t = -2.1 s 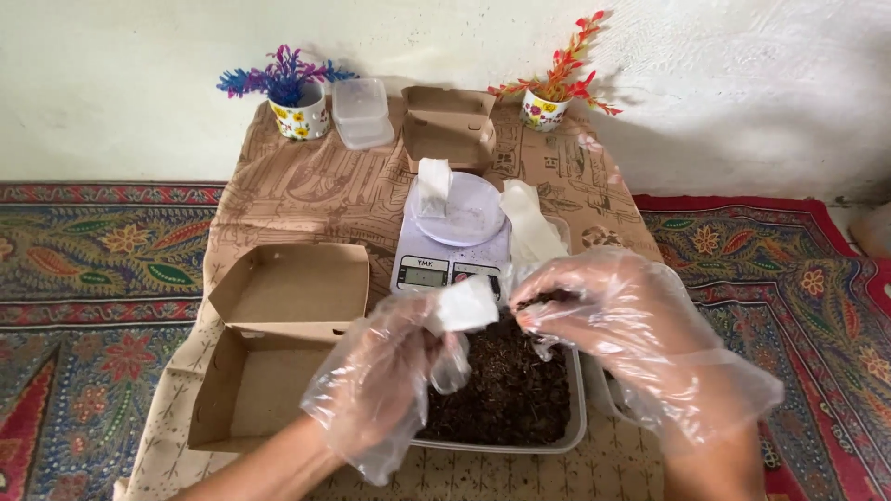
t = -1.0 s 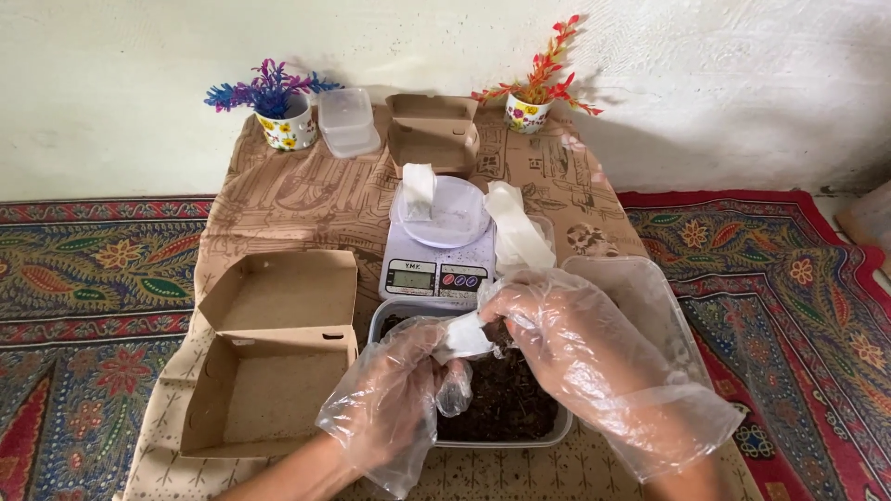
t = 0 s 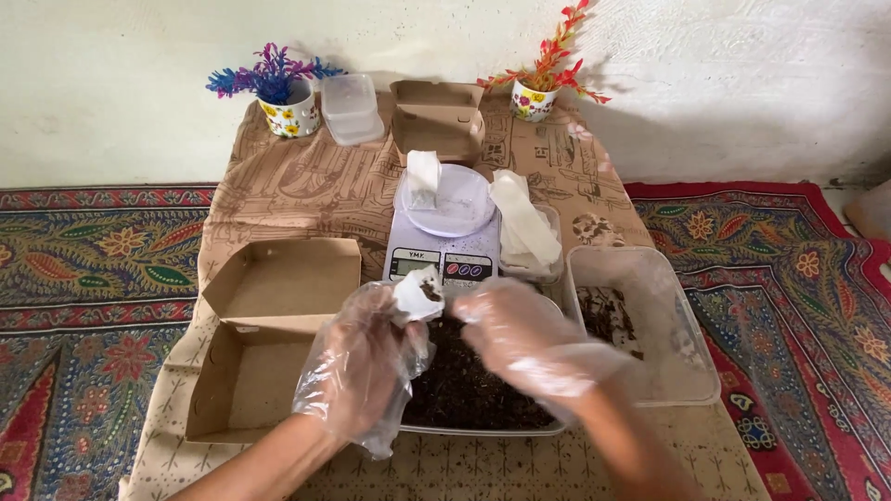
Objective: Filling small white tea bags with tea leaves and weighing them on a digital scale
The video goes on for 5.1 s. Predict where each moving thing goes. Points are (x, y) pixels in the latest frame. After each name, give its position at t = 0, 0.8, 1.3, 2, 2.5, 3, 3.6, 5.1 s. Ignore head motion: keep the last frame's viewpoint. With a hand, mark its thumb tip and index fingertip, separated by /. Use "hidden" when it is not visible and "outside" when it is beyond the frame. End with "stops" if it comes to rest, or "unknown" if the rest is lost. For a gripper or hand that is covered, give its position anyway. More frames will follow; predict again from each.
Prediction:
small white filled tea bag: (419, 294) (403, 287) (409, 290) (461, 322) (466, 323) (463, 318) (454, 307) (471, 309)
left hand: (374, 291)/(401, 306) (346, 297)/(390, 294) (344, 304)/(392, 298) (430, 318)/(448, 317) (441, 319)/(452, 313) (434, 316)/(452, 307) (424, 317)/(440, 306) (441, 334)/(447, 318)
right hand: (469, 324)/(465, 320) (403, 341)/(406, 366) (455, 352)/(441, 344) (489, 318)/(480, 309) (526, 312)/(489, 311) (536, 316)/(498, 313) (470, 337)/(479, 301) (489, 312)/(504, 307)

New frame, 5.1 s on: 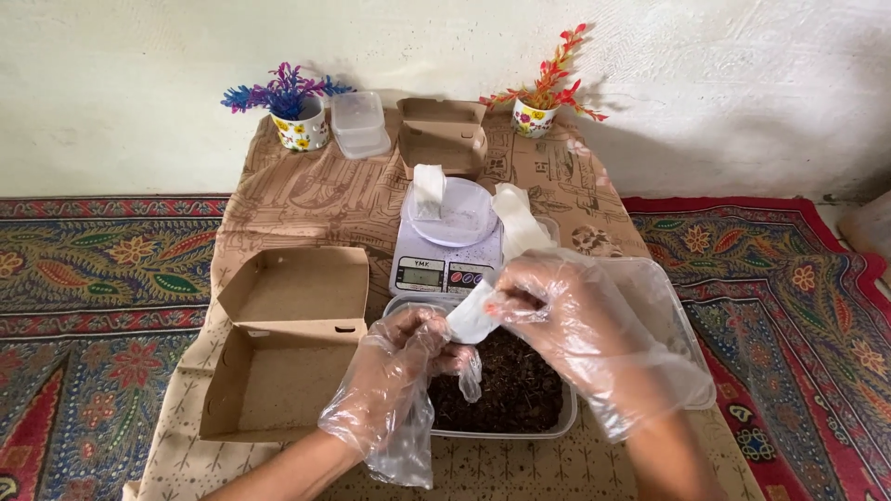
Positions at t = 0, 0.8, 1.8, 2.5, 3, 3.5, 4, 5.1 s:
small white filled tea bag: (473, 315) (466, 309) (444, 309) (455, 297) (452, 305) (450, 297) (443, 299) (441, 302)
left hand: (444, 339)/(451, 324) (452, 341)/(457, 319) (429, 336)/(439, 302) (433, 338)/(431, 337) (436, 347)/(429, 339) (439, 339)/(439, 342) (434, 329)/(425, 331) (452, 338)/(445, 316)
right hand: (491, 318)/(505, 312) (464, 319)/(499, 326) (462, 327)/(463, 297) (496, 318)/(495, 305) (468, 325)/(479, 296) (453, 292)/(464, 278) (476, 305)/(468, 290) (454, 315)/(445, 281)

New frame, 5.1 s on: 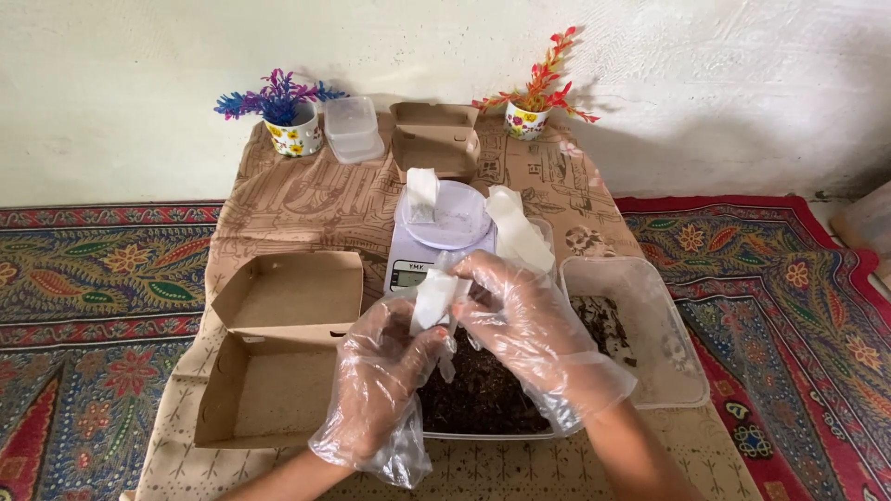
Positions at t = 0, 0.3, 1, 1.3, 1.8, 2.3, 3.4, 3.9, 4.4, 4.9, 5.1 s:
small white filled tea bag: (434, 301) (438, 304) (433, 285) (430, 297) (422, 302) (422, 307) (451, 313) (474, 296) (449, 194) (441, 191) (434, 188)
left hand: (445, 336)/(439, 315) (428, 330)/(428, 323) (428, 329)/(431, 317) (432, 328)/(428, 307) (436, 327)/(431, 303) (435, 325)/(414, 327) (452, 348)/(444, 322) (450, 353)/(452, 324) (466, 350)/(462, 345) (449, 339)/(448, 315) (435, 321)/(449, 306)
right hand: (447, 313)/(438, 280) (441, 330)/(438, 286) (435, 325)/(437, 314) (445, 327)/(432, 309) (441, 342)/(431, 321) (472, 321)/(460, 320) (461, 310)/(469, 309) (490, 301)/(491, 257) (467, 199)/(449, 164) (446, 162)/(431, 160) (463, 213)/(413, 186)

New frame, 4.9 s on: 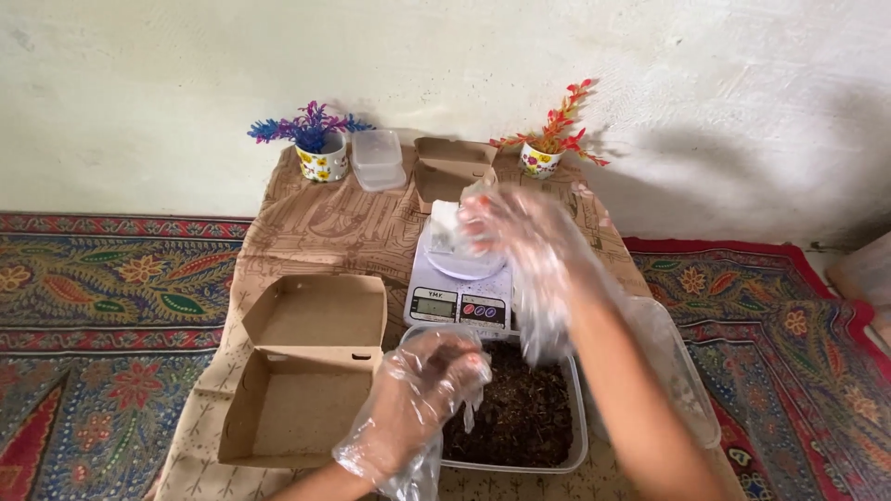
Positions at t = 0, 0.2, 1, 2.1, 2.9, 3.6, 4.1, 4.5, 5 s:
long white empty tea bag: (546, 267) (546, 267) (546, 267) (546, 267) (546, 267) (533, 260) (562, 273) (565, 284) (531, 279)
left hand: (480, 371)/(479, 347) (470, 354)/(479, 339) (504, 411)/(503, 406) (515, 408)/(498, 432) (493, 450)/(494, 454) (506, 444)/(496, 443) (515, 432)/(509, 435) (501, 315)/(506, 298) (490, 260)/(489, 243)
right hand: (487, 205)/(469, 200) (518, 257)/(467, 229) (509, 290)/(489, 203) (497, 263)/(498, 209) (553, 283)/(547, 301) (542, 286)/(543, 296) (587, 286)/(559, 301) (552, 284)/(544, 273) (559, 284)/(538, 243)

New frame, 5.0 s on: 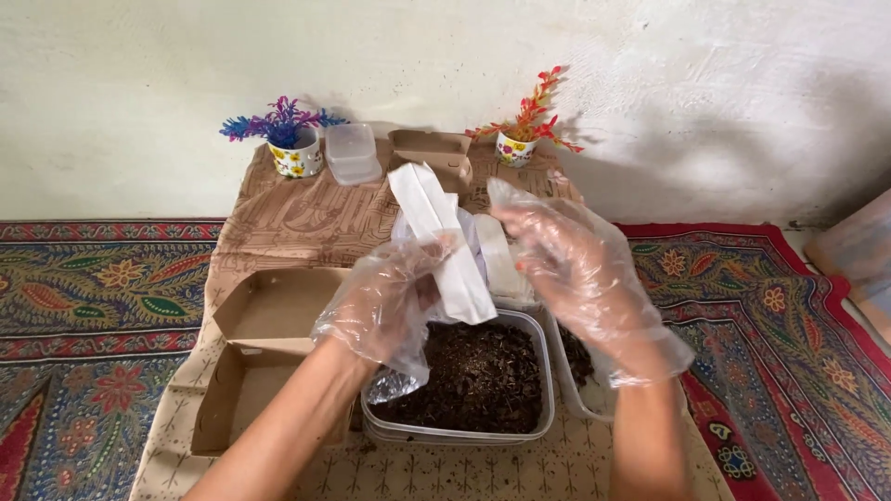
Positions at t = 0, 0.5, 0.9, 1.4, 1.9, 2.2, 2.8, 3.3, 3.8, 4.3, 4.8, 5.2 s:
long white empty tea bag: (443, 244) (419, 236) (432, 246) (450, 247) (441, 254) (444, 254) (459, 281) (482, 248) (474, 247) (480, 250) stops
left hand: (447, 241)/(449, 227) (420, 243)/(418, 223) (426, 247)/(431, 225) (414, 244)/(434, 233) (451, 220)/(433, 230) (444, 243)/(424, 258) (440, 236)/(440, 237) (480, 256)/(477, 249) (471, 257)/(462, 241) (471, 251)/(461, 251) (468, 251)/(458, 248) (478, 254)/(463, 255)
right hand: (516, 263)/(491, 223) (446, 266)/(441, 258) (460, 254)/(462, 248) (468, 247)/(474, 244) (463, 249)/(472, 231) (439, 266)/(455, 253) (461, 280)/(463, 227) (476, 250)/(485, 245) (467, 257)/(473, 244) (472, 269)/(473, 243) (463, 276)/(473, 245) (467, 267)/(473, 251)

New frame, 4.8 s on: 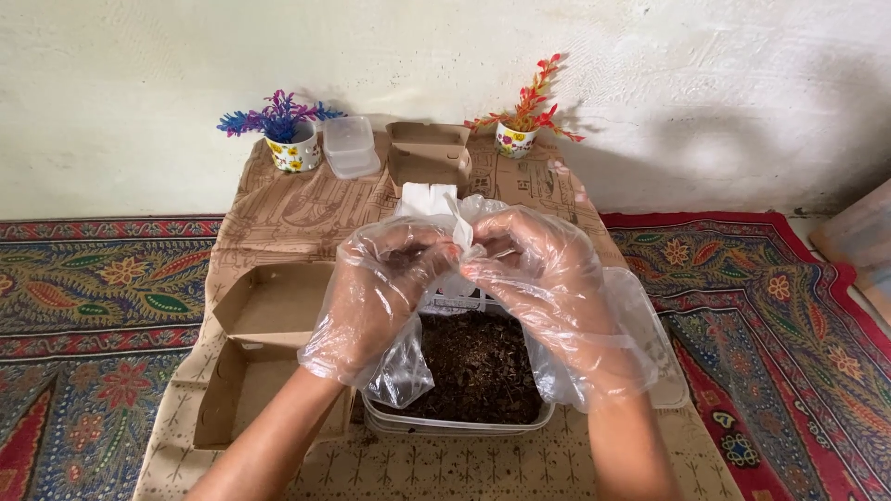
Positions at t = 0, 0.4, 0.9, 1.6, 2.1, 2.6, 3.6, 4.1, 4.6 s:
long white empty tea bag: (462, 237) (463, 231) (465, 244) (465, 241) (467, 236) (476, 233) (441, 210) stops
left hand: (462, 242)/(453, 240) (472, 245)/(458, 247) (454, 250)/(438, 192) (443, 247)/(463, 239) (444, 246)/(461, 227) (462, 258)/(475, 248) (393, 229)/(409, 216) stops
right hand: (457, 268)/(467, 237) (462, 259)/(468, 243) (500, 249)/(512, 249) (476, 250)/(487, 244) (469, 260)/(479, 247) (473, 247)/(470, 237) (487, 279)/(475, 280) (446, 343)/(433, 336) (362, 351)/(370, 326)

